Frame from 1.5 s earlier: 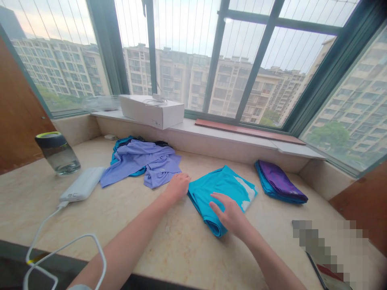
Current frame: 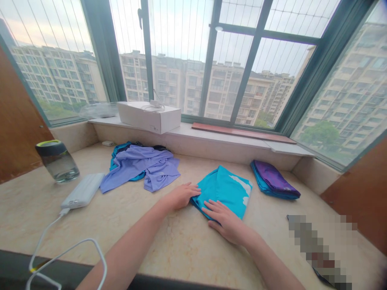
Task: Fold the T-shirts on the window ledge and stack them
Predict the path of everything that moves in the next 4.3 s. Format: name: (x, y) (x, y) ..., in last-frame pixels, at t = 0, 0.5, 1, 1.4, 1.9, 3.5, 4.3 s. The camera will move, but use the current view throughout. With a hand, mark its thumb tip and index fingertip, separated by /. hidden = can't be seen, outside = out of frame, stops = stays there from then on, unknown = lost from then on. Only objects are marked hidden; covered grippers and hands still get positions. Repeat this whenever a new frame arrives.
turquoise T-shirt with white print: (223, 192) (213, 189) (209, 183) (209, 190) (215, 194) (208, 195) (214, 204)
left hand: (188, 197)/(202, 196) (198, 203)/(201, 197) (193, 200)/(202, 194) (193, 199)/(200, 194) (198, 183)/(197, 183) (209, 217)/(215, 203) (207, 189)/(210, 189)
right hand: (208, 223)/(200, 210) (222, 218)/(217, 210) (214, 201)/(211, 195) (219, 205)/(212, 199) (232, 189)/(225, 189) unknown

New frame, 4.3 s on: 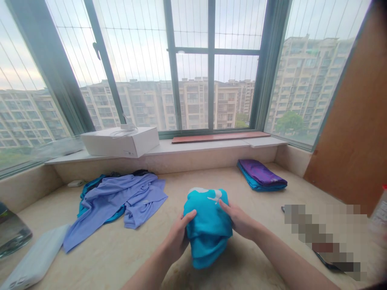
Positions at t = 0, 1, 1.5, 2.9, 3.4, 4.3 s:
turquoise T-shirt with white print: (207, 223) (205, 224) (199, 213) hidden (258, 173) (268, 184)
lavender T-shirt with neon print: (118, 201) (118, 201) (118, 201) (118, 201) (118, 201) (126, 202)
left hand: (196, 208)/(201, 206) (188, 202)/(194, 200) (178, 201)/(183, 195) (195, 206)/(204, 207) (193, 207)/(202, 211) (130, 204)/(129, 201)
right hand: (220, 200)/(208, 198) (222, 205)/(208, 209) (235, 194)/(213, 200) unknown

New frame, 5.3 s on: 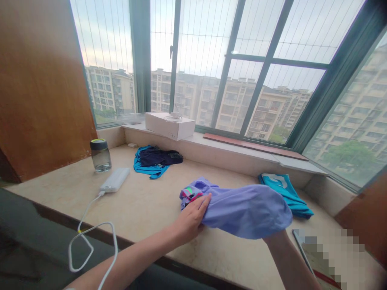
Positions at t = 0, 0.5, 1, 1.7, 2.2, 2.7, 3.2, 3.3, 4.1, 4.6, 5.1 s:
lavender T-shirt with neon print: (236, 209) (221, 189) (229, 158) (210, 226) (211, 231) (211, 233) (207, 230) (207, 231) (208, 226) stops
left hand: (203, 225)/(213, 196) (189, 158)/(188, 159) (190, 139)/(193, 136) (189, 201)/(195, 198) (190, 192)/(196, 190) (181, 184)/(180, 183) (176, 180)/(177, 179) (190, 183)/(193, 178) (206, 190)/(204, 182) (206, 191)/(204, 182) (203, 188)/(202, 181)

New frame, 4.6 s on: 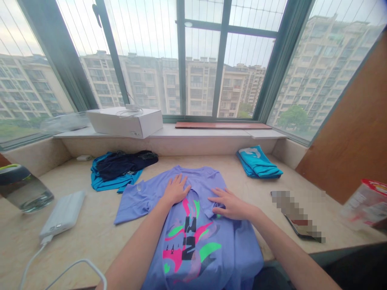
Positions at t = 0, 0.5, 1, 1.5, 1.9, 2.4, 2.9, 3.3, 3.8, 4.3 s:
left hand: (190, 186)/(186, 177) (186, 184)/(184, 177) (187, 185)/(184, 177) (177, 183)/(178, 178) (130, 194)/(129, 186) (138, 182)/(138, 178) (173, 195)/(174, 188) (182, 199)/(178, 189) (184, 189)/(184, 192) (190, 184)/(189, 177)
right hand: (212, 208)/(208, 198) (203, 186)/(206, 177) (210, 182)/(212, 175) (209, 184)/(210, 175) (202, 194)/(204, 183) unknown

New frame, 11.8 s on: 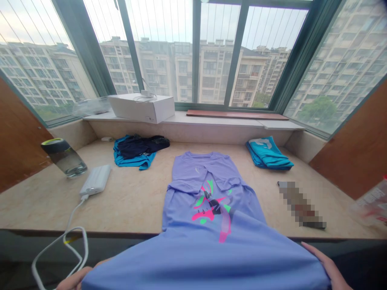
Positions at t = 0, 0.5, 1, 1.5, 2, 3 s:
lavender T-shirt with neon print: hidden hidden hidden (209, 195) (208, 186) (208, 185)

